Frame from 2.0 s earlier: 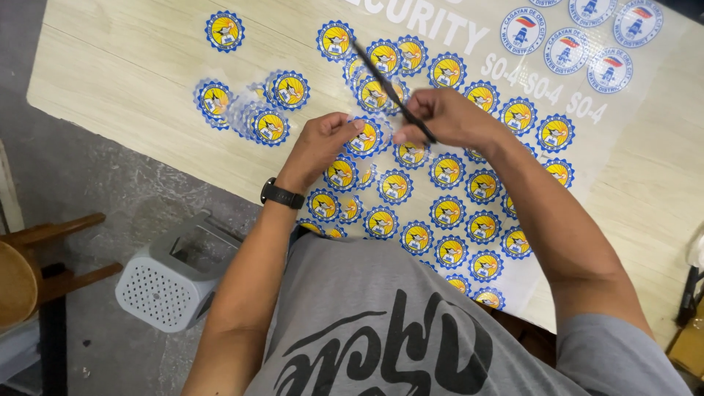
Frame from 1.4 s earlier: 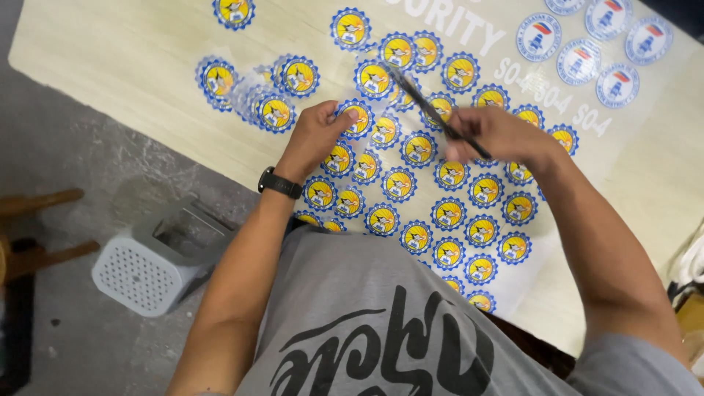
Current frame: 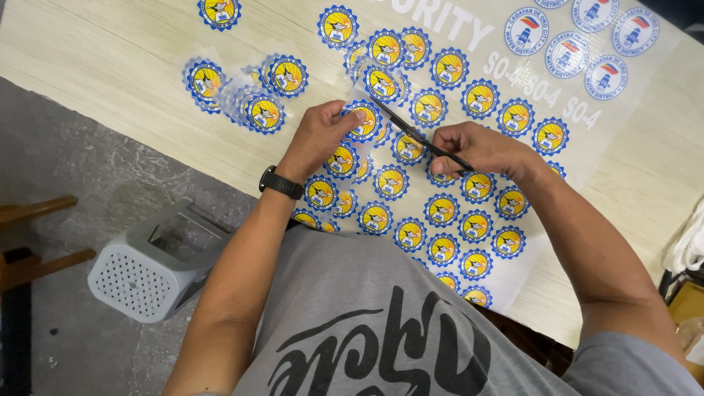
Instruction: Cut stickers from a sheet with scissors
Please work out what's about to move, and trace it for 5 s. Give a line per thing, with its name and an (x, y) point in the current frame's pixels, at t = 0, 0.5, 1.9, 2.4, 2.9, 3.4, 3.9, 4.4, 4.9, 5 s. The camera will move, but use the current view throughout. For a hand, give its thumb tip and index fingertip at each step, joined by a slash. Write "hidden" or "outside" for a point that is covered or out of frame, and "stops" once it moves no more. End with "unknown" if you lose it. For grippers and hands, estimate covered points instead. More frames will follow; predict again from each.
black scissors: (415, 134) (413, 134) (406, 131) (398, 114) (434, 74) (422, 145) (417, 141) (415, 142) (411, 138) (410, 137)
left hand: (355, 113)/(354, 120) (356, 114)/(355, 121) (359, 120)/(356, 131) (363, 124)/(362, 132) (346, 126)/(313, 140) (355, 126)/(347, 144) (358, 128)/(353, 142) stops
right hand: (426, 173)/(440, 167) (421, 170)/(434, 165) (419, 170)/(431, 162) (403, 154)/(417, 145) (427, 118)/(446, 111) (429, 180)/(442, 173) (425, 178)/(442, 171) (421, 179)/(436, 173) (418, 176)/(432, 171) (414, 173)/(429, 170)

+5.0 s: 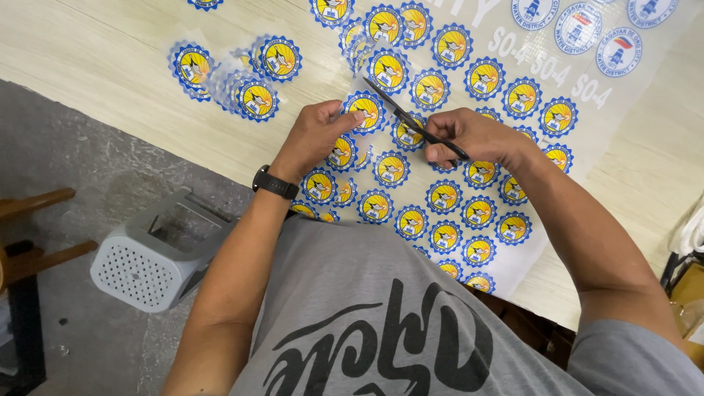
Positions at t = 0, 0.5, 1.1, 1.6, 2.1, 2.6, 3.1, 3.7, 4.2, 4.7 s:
black scissors: (410, 121) (413, 123) (406, 121) (398, 66) (431, 100) (416, 120) (416, 119) (411, 118) (412, 118) (406, 115)
strip of yellow and blue stickers: (343, 147) (341, 150) (341, 150) (344, 149) (336, 129) (347, 133) (345, 134) (344, 145) stops
left hand: (354, 113)/(350, 127) (354, 114)/(350, 128) (354, 116)/(351, 130) (367, 117)/(362, 129) (345, 98)/(329, 111) (365, 103)/(361, 117) (363, 102)/(361, 114) (374, 104)/(370, 117) (373, 106)/(371, 119) (360, 111)/(360, 120)
right hand: (415, 160)/(430, 156) (421, 161)/(435, 155) (417, 159)/(430, 152) (396, 123)/(411, 109) (437, 143)/(452, 138) (422, 157)/(438, 152) (423, 157)/(440, 152) (421, 157)/(433, 151) (424, 159)/(436, 151) (417, 154)/(429, 147)

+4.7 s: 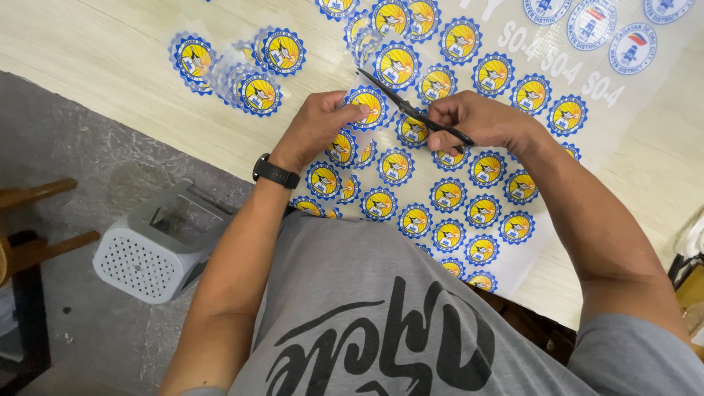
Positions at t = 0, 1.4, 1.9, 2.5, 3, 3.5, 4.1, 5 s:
black scissors: (411, 111) (431, 127) (425, 124) (442, 129) (443, 127) (439, 123) (441, 129) (439, 146)
strip of yellow and blue stickers: (347, 137) (344, 120) (352, 139) (371, 144) (374, 137) (373, 137) (374, 138) (379, 144)
left hand: (365, 106)/(364, 115) (357, 84)/(330, 107) (364, 98)/(345, 117) (383, 105)/(361, 124) (387, 104)/(360, 123) (386, 105)/(362, 124) (385, 105)/(365, 125) (388, 117)/(386, 127)
right hand: (422, 151)/(435, 144) (449, 163)/(459, 160) (432, 160)/(449, 154) (445, 164)/(466, 155) (452, 161)/(469, 155) (451, 158)/(467, 153) (454, 165)/(471, 157) (445, 189)/(454, 174)

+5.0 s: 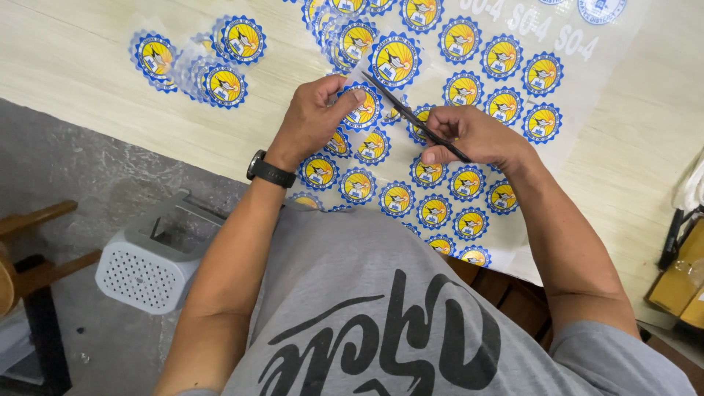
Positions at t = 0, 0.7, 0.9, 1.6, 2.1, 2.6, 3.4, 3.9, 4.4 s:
black scissors: (411, 118) (408, 86) (408, 80) (410, 69) (406, 71) (397, 77) (412, 102) (410, 123) (397, 117)
strip of yellow and blue stickers: (350, 121) (341, 102) (342, 95) (338, 89) (333, 100) (327, 112) (314, 115) (317, 91) (337, 97)
left hand: (355, 91)/(354, 103) (357, 61)/(329, 82) (356, 54)/(334, 77) (354, 38)/(348, 55) (355, 41)/(340, 63) (352, 57)/(331, 78) (327, 80)/(307, 91) (314, 73)/(321, 67) (336, 79)/(344, 70)
right hand: (422, 160)/(431, 145) (422, 133)/(434, 121) (423, 125)/(435, 114) (424, 114)/(432, 102) (421, 119)/(430, 109) (410, 125)/(421, 109) (424, 145)/(435, 133) (421, 160)/(441, 153) (409, 155)/(421, 147)

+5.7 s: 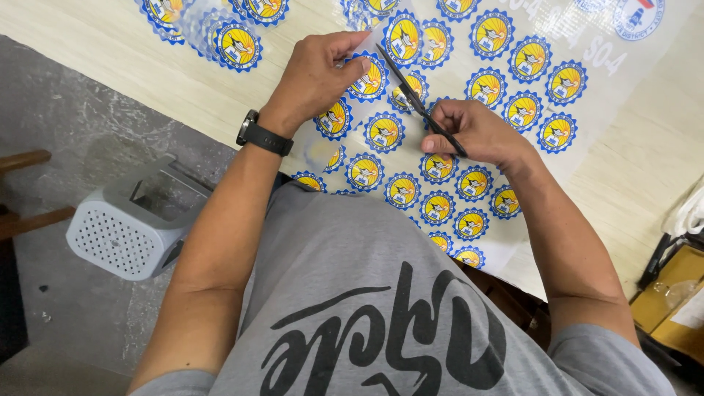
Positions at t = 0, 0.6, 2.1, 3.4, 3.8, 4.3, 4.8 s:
black scissors: (417, 103) (405, 98) (420, 92) (405, 76) (401, 71) (443, 22) (457, 38)
strip of yellow and blue stickers: (363, 80) (348, 98) (362, 64) (354, 67) (348, 68) (380, 40) (354, 3)
left hand: (367, 60)/(370, 30) (364, 66)/(351, 17) (370, 46)/(347, 65) (367, 41)/(342, 57) (365, 44)/(337, 56) (367, 56)/(342, 44) outside
right hand: (422, 147)/(440, 140) (413, 146)/(424, 136) (426, 137)/(445, 128) (409, 123)/(426, 115) (406, 125)/(426, 113) (401, 37)/(425, 31) (420, 67)/(439, 53)

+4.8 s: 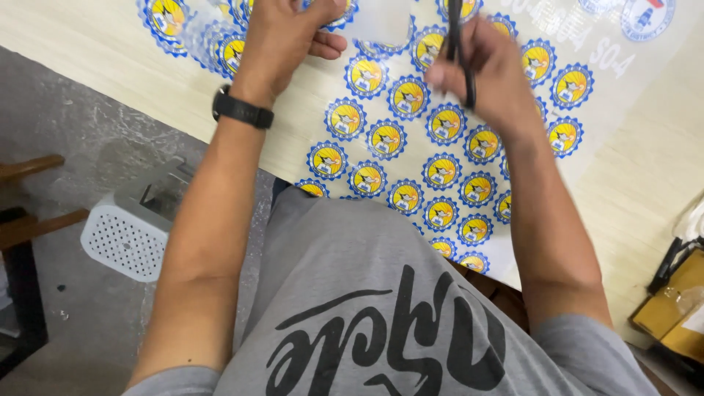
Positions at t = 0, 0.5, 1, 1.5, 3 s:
black scissors: (458, 49) (395, 79) (398, 71) (392, 69) (494, 39)
strip of yellow and blue stickers: (354, 15) (369, 15) (364, 13) (353, 21) hidden
left hand: (345, 7)/outside (362, 15)/(349, 13) (367, 15)/outside (363, 25)/(341, 41) (427, 28)/outside
right hand: (421, 79)/(440, 63) (379, 133)/(399, 127) (377, 126)/(401, 119) (374, 120)/(397, 111) (457, 58)/(507, 60)

